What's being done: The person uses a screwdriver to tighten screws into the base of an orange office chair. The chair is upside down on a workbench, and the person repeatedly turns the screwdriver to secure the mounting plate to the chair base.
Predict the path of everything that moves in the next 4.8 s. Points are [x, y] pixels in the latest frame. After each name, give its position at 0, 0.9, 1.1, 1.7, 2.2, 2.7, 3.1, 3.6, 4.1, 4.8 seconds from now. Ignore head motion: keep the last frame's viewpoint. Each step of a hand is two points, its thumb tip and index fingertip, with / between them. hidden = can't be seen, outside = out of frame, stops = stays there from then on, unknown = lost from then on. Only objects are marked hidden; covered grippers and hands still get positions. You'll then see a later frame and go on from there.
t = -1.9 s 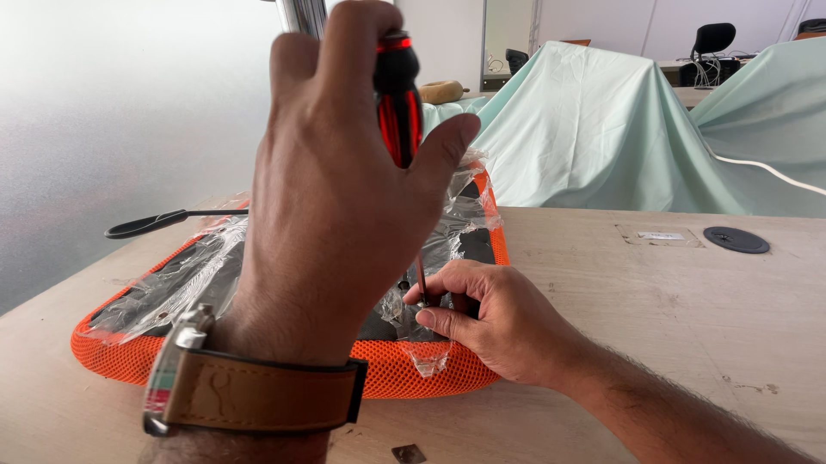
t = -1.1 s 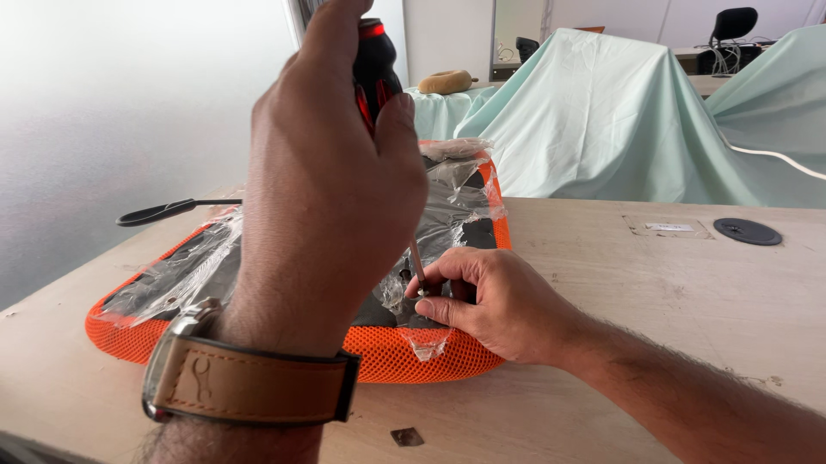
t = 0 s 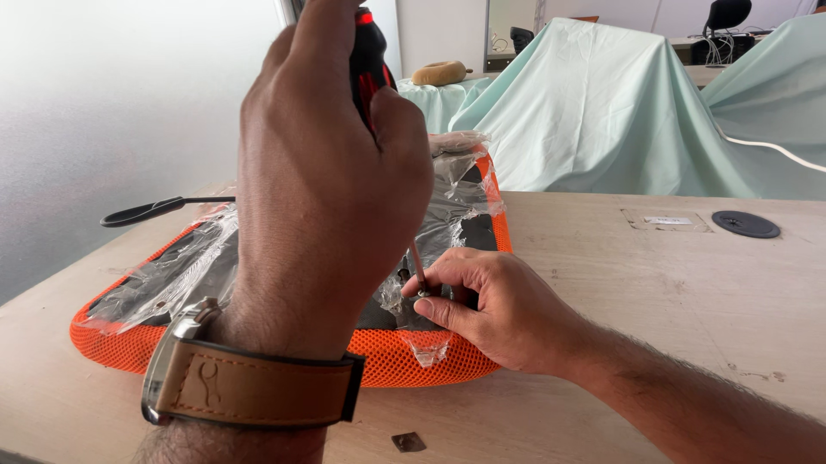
red and black screwdriver: [370, 88] [400, 193] [403, 182] [392, 95] [392, 108] [405, 169] [414, 174] [394, 172] [390, 80] [378, 86]
small metal screw: [423, 295] [432, 309] [432, 305] [429, 312] [427, 318] [433, 320] [431, 317] [427, 315] [423, 322] [427, 323]
left hand: [394, 91]/[369, 3] [381, 78]/[370, 14] [401, 87]/[354, 26] [433, 83]/[387, 0] [444, 93]/outside [432, 53]/[393, 16] [455, 38]/outside [382, 37]/outside [406, 76]/[392, 4] [424, 78]/[376, 13]
right hand: [419, 309]/[410, 300] [426, 288]/[399, 276] [422, 286]/[406, 285] [401, 299]/[434, 299] [408, 293]/[411, 283] [415, 285]/[401, 285] [404, 292]/[398, 289] [408, 285]/[399, 282] [399, 294]/[391, 293] [406, 290]/[390, 288]

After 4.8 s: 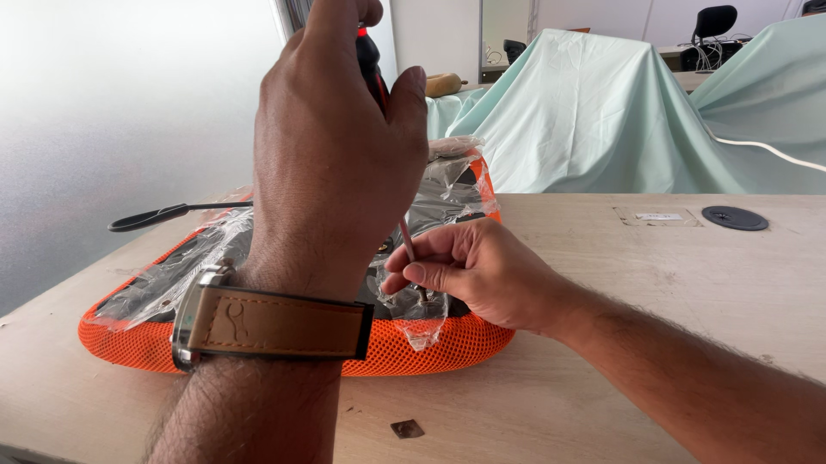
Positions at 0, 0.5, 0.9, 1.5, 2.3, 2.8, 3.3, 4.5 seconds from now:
red and black screwdriver: [374, 84] [400, 188] [397, 180] [363, 100] [370, 169] [372, 193] [375, 175] [387, 194]
left hand: [415, 75]/[370, 19] [376, 70]/[366, 13] [374, 72]/[360, 16] [385, 91]/[344, 32] [328, 91]/[296, 23] [330, 78]/[301, 32] [367, 83]/[318, 23] [343, 111]/[319, 49]
right hand: [405, 272]/[390, 272] [419, 269]/[395, 259] [410, 271]/[396, 264] [400, 282]/[415, 273] [407, 275]/[388, 268] [404, 291]/[409, 278] [417, 274]/[406, 267] [412, 279]/[394, 276]

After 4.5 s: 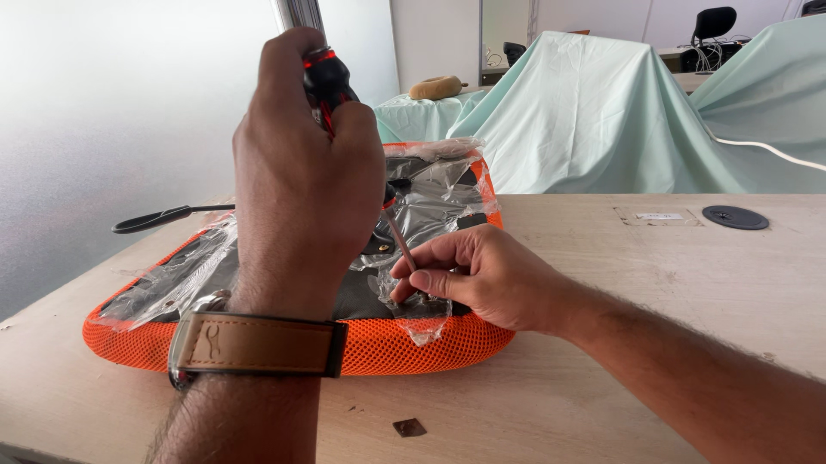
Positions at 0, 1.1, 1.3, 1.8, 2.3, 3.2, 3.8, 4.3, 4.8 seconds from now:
red and black screwdriver: [387, 196] [385, 191] [377, 187] [384, 195] [339, 104] [390, 192] [388, 197] [383, 215] [367, 206]
left hand: [343, 113]/[319, 51] [369, 93]/[319, 38] [337, 97]/[301, 36] [333, 106]/[297, 39] [356, 101]/[303, 16] [374, 94]/[327, 19] [338, 106]/[288, 35] [329, 85]/[271, 46] [347, 96]/[308, 68]
right hand: [412, 280]/[395, 278] [406, 292]/[405, 283] [414, 278]/[394, 274] [411, 282]/[396, 279] [412, 281]/[399, 277] [413, 278]/[402, 271] [407, 278]/[395, 278] [407, 282]/[390, 277] [407, 292]/[411, 282]

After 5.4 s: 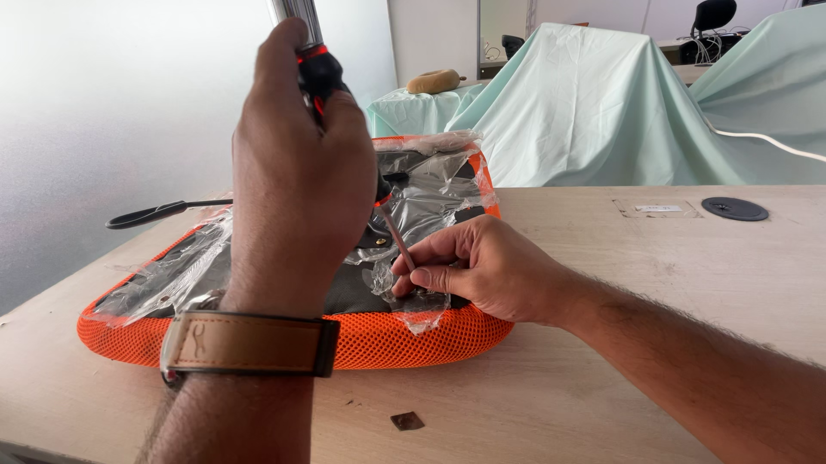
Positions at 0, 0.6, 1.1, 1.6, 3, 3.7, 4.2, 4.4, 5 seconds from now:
red and black screwdriver: [381, 188] [383, 184] [385, 186] [386, 190] [374, 109] [394, 192] [345, 112] [401, 180] [390, 193]
left hand: [337, 86]/[295, 18] [369, 93]/[303, 36] [378, 91]/[314, 25] [384, 100]/[312, 40] [394, 95]/[360, 38] [396, 91]/[340, 32] [382, 96]/[307, 20] [388, 90]/[346, 6] [369, 78]/[314, 3]

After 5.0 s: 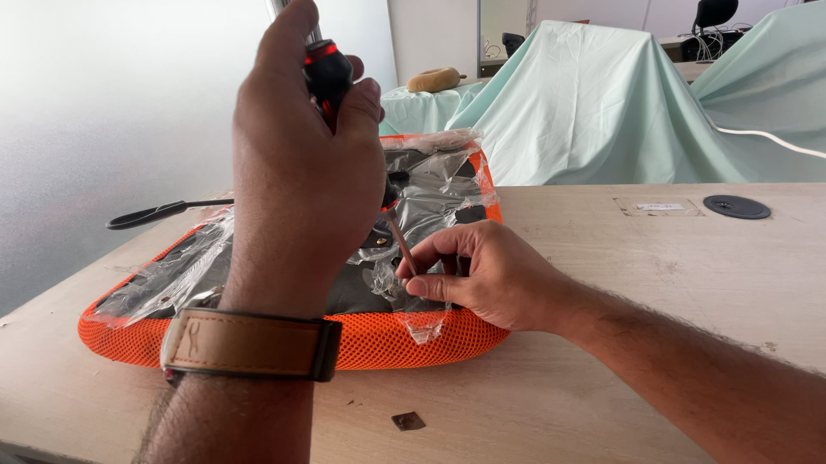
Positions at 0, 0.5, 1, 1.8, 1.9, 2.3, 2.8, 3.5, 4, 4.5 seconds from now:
red and black screwdriver: [388, 193] [340, 110] [396, 198] [364, 103] [366, 102] [385, 163] [401, 184] [391, 157] [374, 95] [387, 159]
left hand: [366, 78]/[311, 1] [383, 78]/outside [377, 81]/[317, 7] [396, 91]/[340, 22] [400, 99]/[342, 30] [373, 89]/[362, 21] [417, 87]/[369, 35] [351, 51]/[374, 28] [417, 46]/[364, 6] [374, 51]/[397, 11]
right hand: [410, 289]/[404, 279] [409, 288]/[404, 277] [403, 292]/[416, 284] [408, 285]/[403, 276] [408, 285]/[403, 278] [410, 292]/[410, 280] [410, 301]/[410, 279] [413, 303]/[413, 280] [407, 303]/[423, 284] [405, 300]/[431, 294]

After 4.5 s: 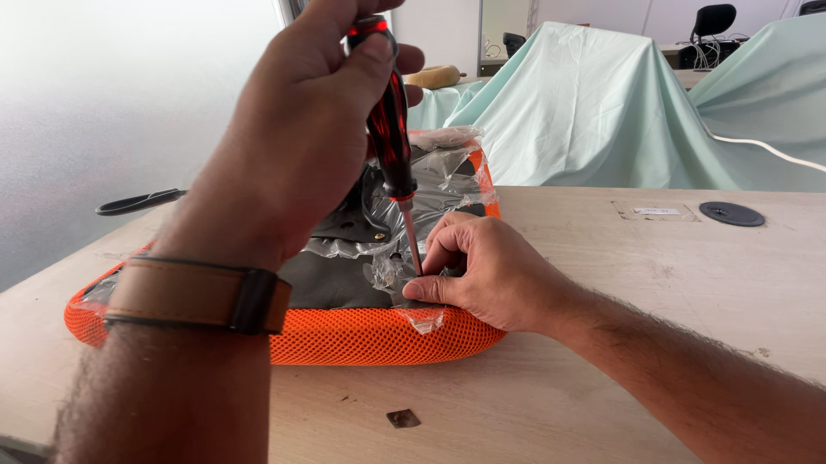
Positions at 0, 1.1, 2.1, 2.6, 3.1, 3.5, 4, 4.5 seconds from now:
red and black screwdriver: [392, 152] [396, 179] [393, 188] [393, 176] [395, 158] [404, 147] [345, 96] [366, 76]
left hand: [385, 41]/[409, 2] [410, 41]/[380, 19] [403, 58]/[373, 36] [397, 53]/[335, 9] [386, 70]/[382, 33] [393, 35]/[389, 2] [384, 45]/[348, 2] [399, 34]/outside
right hand: [405, 296]/[431, 291] [410, 294]/[416, 290] [408, 298]/[435, 281] [402, 299]/[436, 276] [401, 290]/[409, 276] [400, 291]/[416, 276] [399, 294]/[428, 266] [399, 297]/[428, 273]

